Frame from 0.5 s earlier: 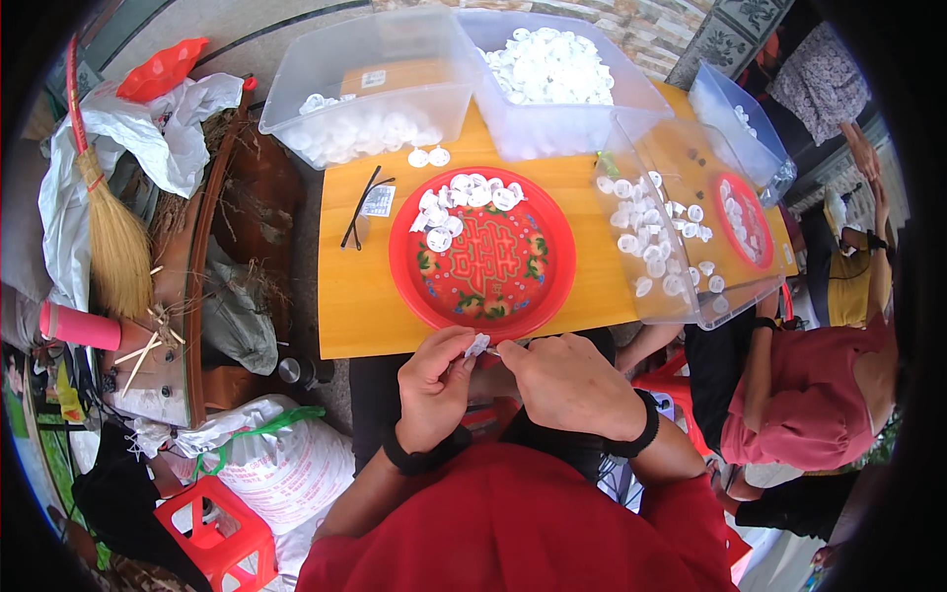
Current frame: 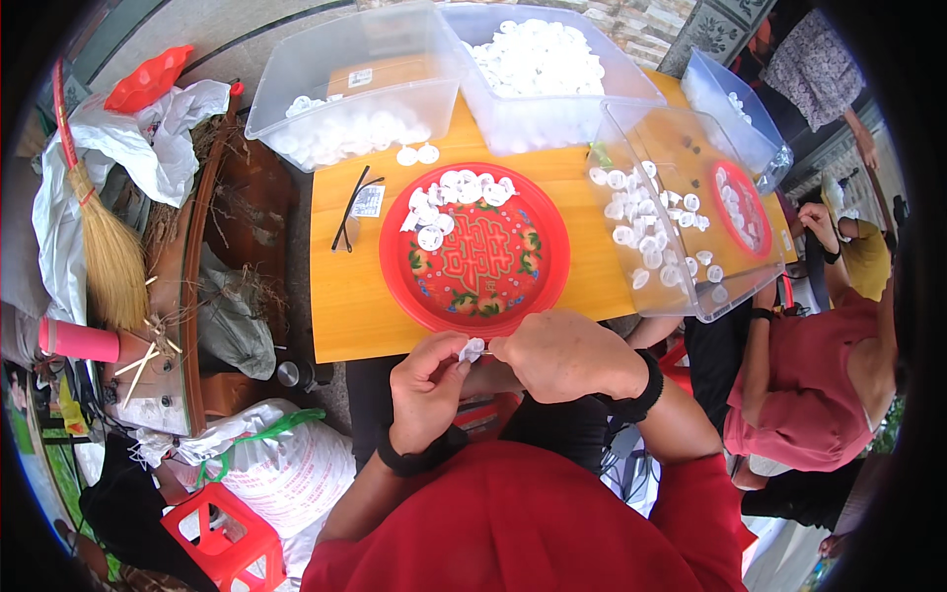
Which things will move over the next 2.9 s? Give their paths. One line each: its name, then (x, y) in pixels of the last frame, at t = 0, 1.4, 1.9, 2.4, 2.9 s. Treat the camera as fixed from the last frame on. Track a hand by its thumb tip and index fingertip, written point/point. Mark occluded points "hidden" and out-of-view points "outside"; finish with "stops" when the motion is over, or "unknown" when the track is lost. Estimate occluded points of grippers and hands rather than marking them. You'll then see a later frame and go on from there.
small purple-handled screwdriver: (488, 352) (490, 320) (556, 117) (417, 228) (488, 302)
small white round plastic part: (431, 238) (431, 238) (431, 238) (425, 241) (463, 317)
left hand: (465, 364)/(469, 344) (478, 368)/(469, 329) (462, 356)/(453, 321) (460, 355)/(459, 325) (440, 326)/(459, 307)
right hand: (515, 376)/(530, 359) (486, 348)/(488, 350) (549, 134)/(541, 138) (428, 251)/(442, 235) (475, 324)/(471, 313)

